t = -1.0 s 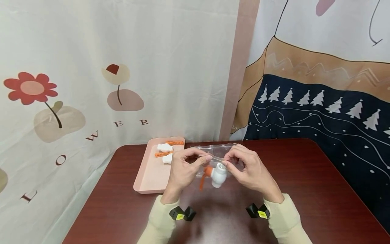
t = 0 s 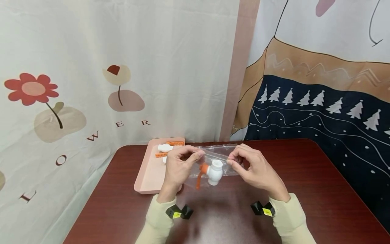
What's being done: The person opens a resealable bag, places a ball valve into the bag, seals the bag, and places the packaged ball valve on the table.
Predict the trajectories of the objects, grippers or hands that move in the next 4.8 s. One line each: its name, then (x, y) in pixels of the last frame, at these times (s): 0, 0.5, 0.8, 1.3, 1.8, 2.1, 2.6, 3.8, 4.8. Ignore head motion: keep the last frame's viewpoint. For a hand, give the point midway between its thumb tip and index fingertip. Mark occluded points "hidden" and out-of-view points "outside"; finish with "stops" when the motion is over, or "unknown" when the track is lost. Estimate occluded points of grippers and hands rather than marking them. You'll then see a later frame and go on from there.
clear zip bag containing a white and orange ball valve: (210, 174) (211, 173) (211, 177) (217, 180) (216, 179) (212, 178) (207, 174) (206, 171) (219, 172)
left hand: (198, 153) (200, 153) (208, 158) (214, 159) (212, 159) (207, 156) (196, 150) (193, 147) (194, 154)
right hand: (224, 164) (227, 164) (218, 166) (213, 165) (213, 167) (215, 167) (217, 167) (214, 163) (226, 156)

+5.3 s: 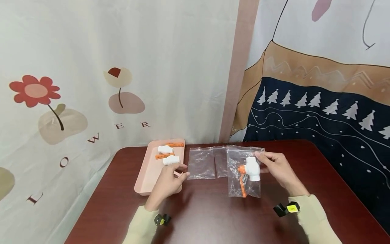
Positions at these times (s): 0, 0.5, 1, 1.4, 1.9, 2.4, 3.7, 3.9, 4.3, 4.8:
clear zip bag containing a white and orange ball valve: (245, 172) (269, 177) (289, 185) (295, 192) stops
left hand: (183, 172) (176, 184) (175, 187) stops
right hand: (248, 155) (271, 160) (289, 168) (293, 175) (294, 174) (295, 172) (237, 162) (227, 163) (218, 167) (221, 173)

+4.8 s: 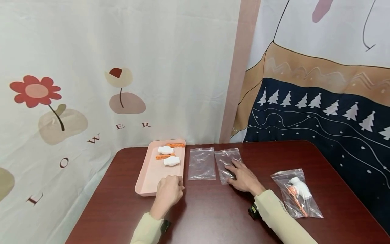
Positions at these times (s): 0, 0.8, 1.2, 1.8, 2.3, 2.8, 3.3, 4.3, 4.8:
clear resealable plastic bag: (230, 166) (234, 173) (235, 173) (233, 173) (234, 174) (233, 175) (234, 172) (237, 166) (236, 170)
left hand: (176, 189) (176, 189) (176, 189) (175, 189) (175, 189) (176, 189) (176, 189) (177, 189) (191, 170)
right hand: (222, 173) (227, 172) (232, 157) (233, 160) (232, 161) (232, 160) (236, 157) (242, 150) (236, 153)

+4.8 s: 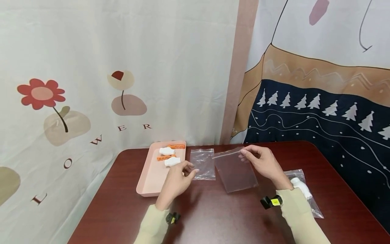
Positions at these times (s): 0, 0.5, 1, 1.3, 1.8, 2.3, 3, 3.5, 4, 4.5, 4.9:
clear resealable plastic bag: (235, 170) (230, 180) (231, 186) (230, 186) (226, 182) (219, 180) (217, 176) stops
left hand: (191, 170) (207, 165) (214, 174) (215, 180) (215, 180) (215, 180) (212, 170) (209, 170) (201, 175) (195, 179) (197, 179)
right hand: (236, 153) (224, 162) (218, 166) (218, 167) (220, 164) (212, 174) (210, 169) (213, 171) (221, 175) (228, 175) (222, 171)

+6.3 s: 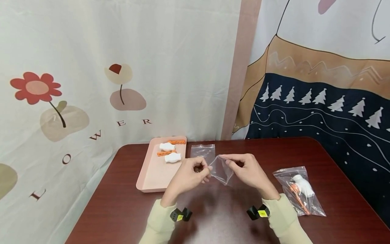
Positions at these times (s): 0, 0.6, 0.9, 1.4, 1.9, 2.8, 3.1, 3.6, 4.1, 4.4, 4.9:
clear resealable plastic bag: (221, 170) (228, 170) stops
white ball valve with orange handle: (172, 157) (172, 157) (172, 157) (176, 157) (177, 158) (178, 158) (177, 158) (177, 155) (182, 151) (187, 147) (194, 148)
left hand: (204, 172) (198, 165) (186, 157) (175, 157) (173, 160) (173, 161) (173, 162) (172, 160) (180, 152) (186, 147) (193, 147)

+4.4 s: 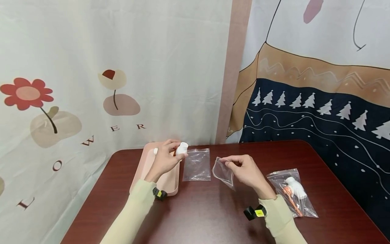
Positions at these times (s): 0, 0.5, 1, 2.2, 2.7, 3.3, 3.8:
clear resealable plastic bag: (224, 173) (224, 172) (223, 173) (221, 178) (222, 181) (222, 179) (227, 182)
white ball valve with orange handle: (181, 150) (188, 151) (194, 152) (212, 155) (214, 159) (219, 163) (221, 167)
left hand: (180, 151) (187, 151) (192, 151) (209, 153) (211, 157) (218, 164) (220, 170)

